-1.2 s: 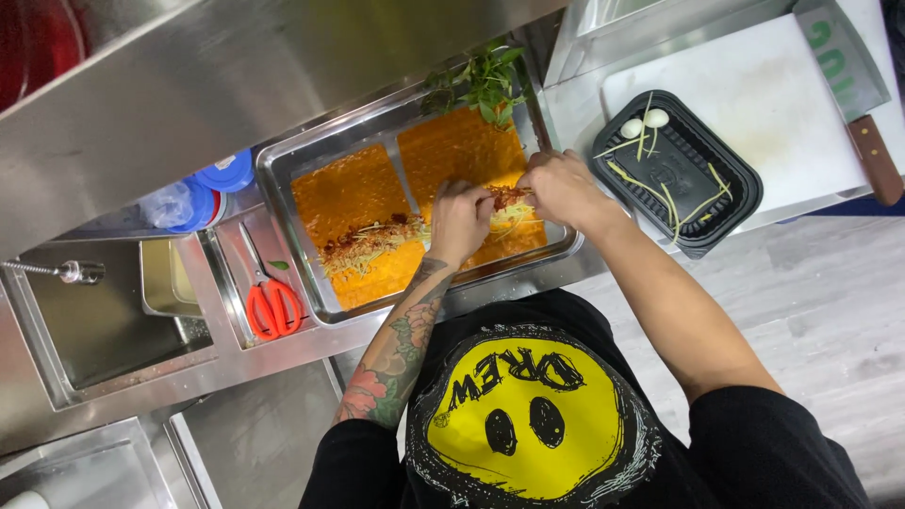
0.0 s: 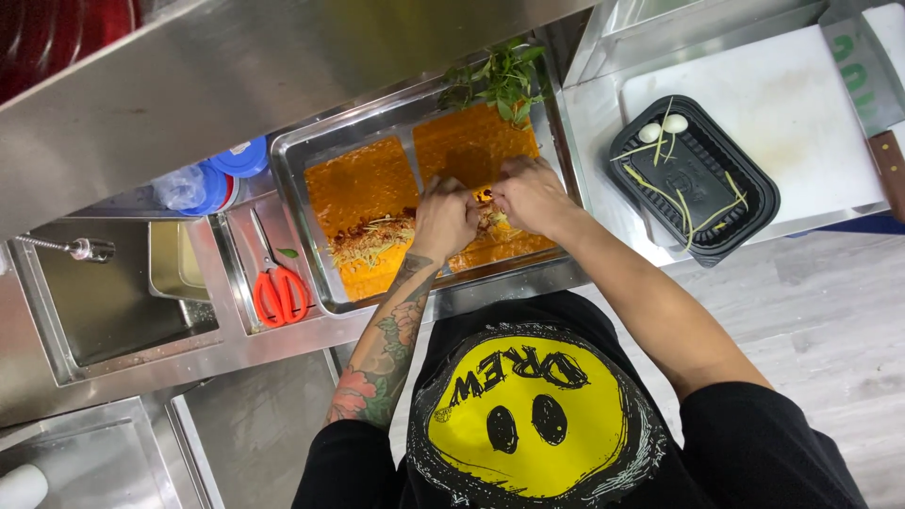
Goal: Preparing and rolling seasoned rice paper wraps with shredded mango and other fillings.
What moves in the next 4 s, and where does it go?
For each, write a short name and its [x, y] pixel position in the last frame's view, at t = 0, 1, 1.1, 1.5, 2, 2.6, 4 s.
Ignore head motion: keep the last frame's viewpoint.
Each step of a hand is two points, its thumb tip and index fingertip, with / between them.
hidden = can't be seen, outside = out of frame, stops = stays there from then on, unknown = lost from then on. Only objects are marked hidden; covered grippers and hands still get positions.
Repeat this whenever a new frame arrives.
left hand: [471, 210]/[470, 210] [467, 241]/[459, 206] [464, 245]/[453, 207] [358, 298]/[346, 284] [353, 295]/[348, 296] [350, 277]/[346, 279] [361, 274]/[340, 253]
right hand: [503, 203]/[505, 204] [517, 218]/[501, 193] [512, 216]/[504, 188] [463, 272]/[456, 260] [422, 287]/[419, 281] [397, 295]/[399, 278] [452, 154]/[444, 152]

